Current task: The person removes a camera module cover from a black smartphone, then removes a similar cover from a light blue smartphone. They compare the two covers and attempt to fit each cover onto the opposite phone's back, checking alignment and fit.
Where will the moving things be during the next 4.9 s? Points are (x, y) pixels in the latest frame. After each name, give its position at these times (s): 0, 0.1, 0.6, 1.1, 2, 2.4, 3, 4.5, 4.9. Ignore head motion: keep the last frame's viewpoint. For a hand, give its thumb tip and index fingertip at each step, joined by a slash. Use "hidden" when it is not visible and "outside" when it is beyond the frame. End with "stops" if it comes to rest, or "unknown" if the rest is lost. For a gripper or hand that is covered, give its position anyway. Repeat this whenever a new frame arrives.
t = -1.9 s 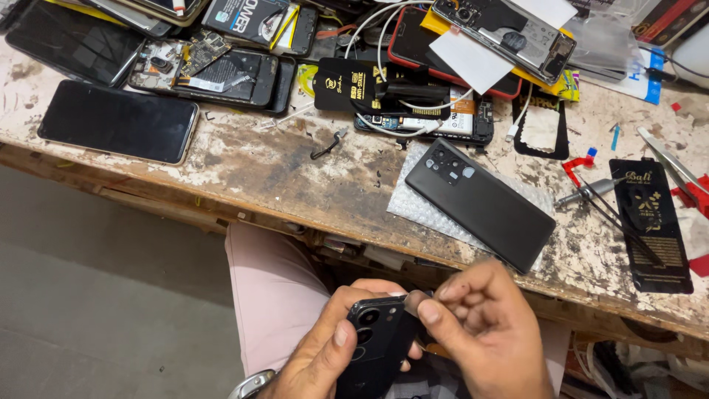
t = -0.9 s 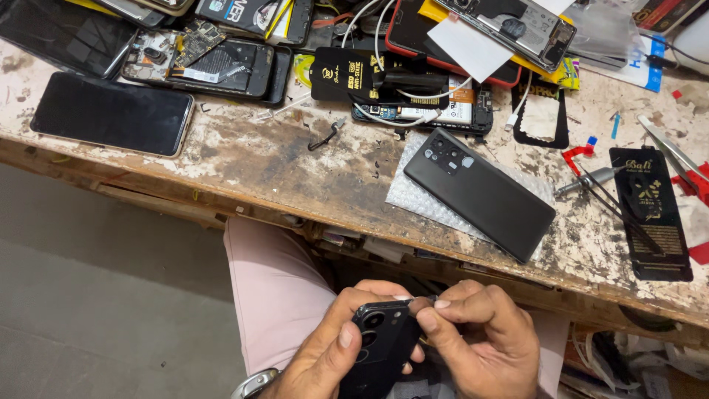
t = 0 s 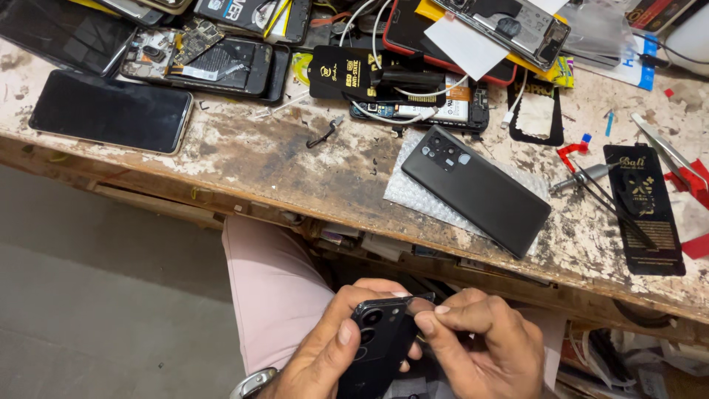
black smartphone with round camera lenses: (382, 346) (381, 347) (382, 347) (383, 350) (383, 346) (385, 348) (388, 353) stops
thin flat metal pry tool: (420, 307) (419, 307) (421, 310) (422, 315) (425, 309) (426, 313) (429, 309) (433, 320) (423, 325)
left hand: (345, 320)/(396, 298) (345, 321)/(396, 298) (345, 321)/(396, 300) (349, 327)/(399, 303) (350, 322)/(397, 300) (351, 324)/(403, 304) (355, 331)/(407, 317) (364, 333)/(411, 312) (364, 334)/(410, 307)
right hand: (427, 315)/(449, 323) (424, 316)/(445, 321) (433, 319)/(446, 299) (423, 322)/(436, 315) (439, 315)/(455, 318) (432, 315)/(450, 316) (436, 313)/(454, 319) (432, 331)/(451, 325) (431, 326)/(448, 335)

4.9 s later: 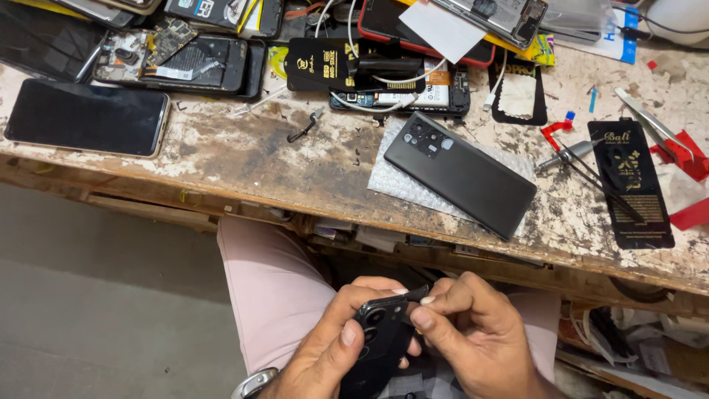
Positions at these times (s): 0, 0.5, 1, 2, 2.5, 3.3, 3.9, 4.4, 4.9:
black smartphone with round camera lenses: (380, 346) (378, 345) (379, 344) (384, 350) (388, 332) (385, 280) (381, 287) (384, 289) (385, 293)
thin flat metal pry tool: (413, 314) (408, 321) (405, 320) (412, 341) (411, 327) (420, 266) (423, 278) (418, 277) (416, 283)
left hand: (351, 325)/(397, 296) (348, 322)/(397, 294) (349, 312)/(396, 293) (358, 329)/(400, 303) (379, 346)/(399, 291) (399, 295)/(405, 268) (398, 298)/(399, 273) (399, 299)/(400, 273) (401, 305)/(403, 276)
right hand: (422, 315)/(439, 322) (415, 312)/(434, 317) (413, 323)/(428, 329) (419, 330)/(439, 334) (419, 331)/(436, 330) (428, 275)/(431, 277) (429, 274)/(427, 296) (419, 274)/(420, 297) (422, 283)/(426, 299)

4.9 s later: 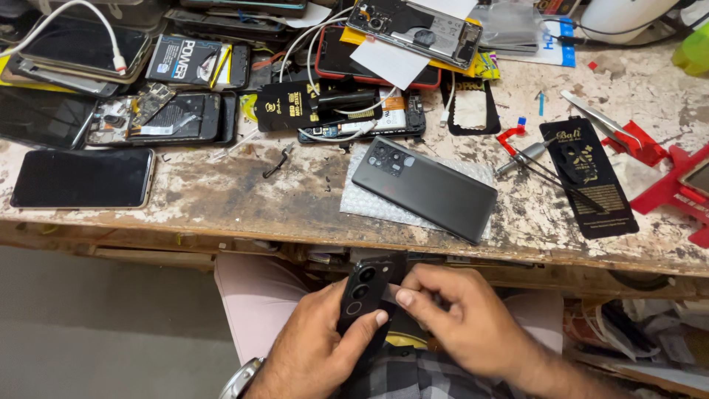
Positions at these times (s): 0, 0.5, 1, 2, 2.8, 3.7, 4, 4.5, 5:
black smartphone with round camera lenses: (366, 308) (369, 312) (370, 315) (373, 302) (379, 285) (393, 309) (393, 307) (386, 307) (380, 315)
thin flat metal pry tool: (393, 295) (396, 302) (396, 306) (444, 274) (528, 204) stops
left hand: (381, 318)/(381, 290) (384, 321)/(384, 295) (385, 325)/(383, 299) (383, 312)/(379, 258) (389, 296)/(377, 243) (386, 347)/(384, 291) (376, 322)/(365, 308) (366, 301)/(354, 289) (341, 326)/(346, 311)
right hand: (403, 295)/(410, 311) (405, 299)/(411, 316) (405, 299)/(415, 318) (462, 276)/(462, 274) (434, 267)/(435, 237) (425, 296)/(432, 285) (411, 301)/(419, 289) (404, 313)/(408, 297) (413, 306)/(423, 297)

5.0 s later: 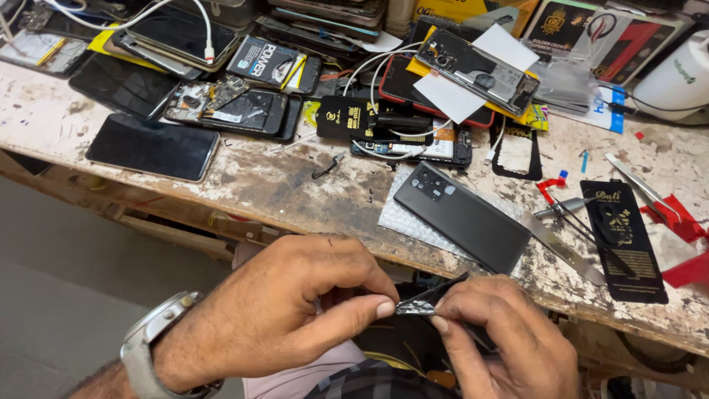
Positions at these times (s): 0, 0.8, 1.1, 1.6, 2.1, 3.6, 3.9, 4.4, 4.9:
black smartphone with round camera lenses: (412, 316) (401, 323) (405, 328) (408, 330) (406, 336) (405, 332) (405, 326) (395, 329) (395, 331)
left hand: (385, 312)/(386, 302) (374, 310)/(369, 295) (370, 328)/(372, 308) (376, 329)/(374, 313) (378, 335)/(373, 318) (380, 309)/(375, 303) (374, 316)/(379, 303) (370, 311)/(371, 305) (366, 308)/(368, 308)
right hand: (438, 318)/(451, 311) (423, 325)/(433, 319) (440, 319)/(453, 315) (436, 323)/(448, 320) (429, 337)/(448, 331) (440, 331)/(454, 325) (468, 311)/(475, 302) (460, 315)/(481, 290) (458, 321)/(469, 295)

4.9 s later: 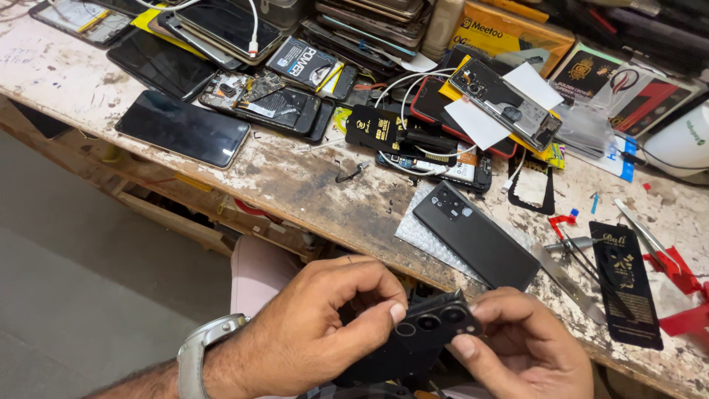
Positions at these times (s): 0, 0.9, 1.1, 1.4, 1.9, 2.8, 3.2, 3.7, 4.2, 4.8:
black smartphone with round camera lenses: (410, 341) (423, 355) (421, 351) (420, 335) (419, 342) (429, 371) (433, 387) (434, 392) (434, 397) (439, 384)
left hand: (398, 314)/(394, 315) (397, 337)/(391, 327) (396, 332)/(390, 322) (395, 331)/(398, 317) (388, 328)/(395, 322) (374, 371)/(382, 355) (379, 381)/(390, 361) (384, 382)/(393, 364) (388, 385)/(394, 365) (387, 369)/(395, 352)
right hand: (464, 341)/(479, 317) (463, 376)/(489, 359) (466, 368)/(493, 350) (486, 336)/(505, 318) (483, 349)/(502, 334) (493, 391)/(506, 387) outside outside outside outside

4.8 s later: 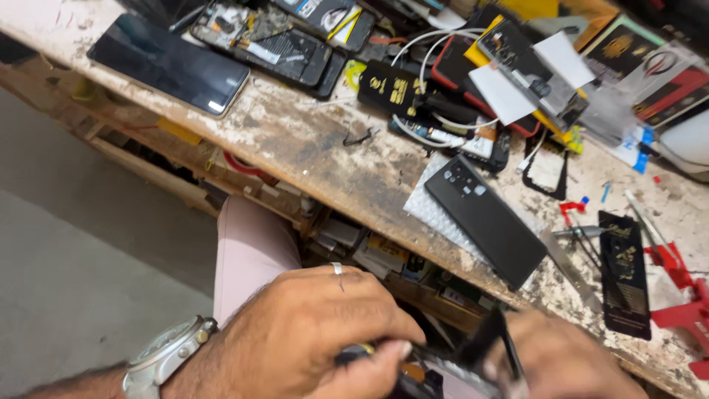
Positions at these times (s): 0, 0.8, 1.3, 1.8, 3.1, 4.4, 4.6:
black smartphone with round camera lenses: (443, 374) (398, 282) (407, 278) (401, 297) stops
left hand: (390, 360)/(400, 342) (382, 263)/(394, 253) (388, 278)/(385, 263) (385, 290)/(382, 276) (382, 301)/(370, 296) (380, 309)/(367, 301) (379, 308)/(367, 302)
right hand: outside (460, 257)/(459, 248) (449, 290)/(476, 255) (438, 307)/(444, 266) (418, 306)/(425, 281) (423, 307)/(427, 288) (420, 310)/(429, 290)

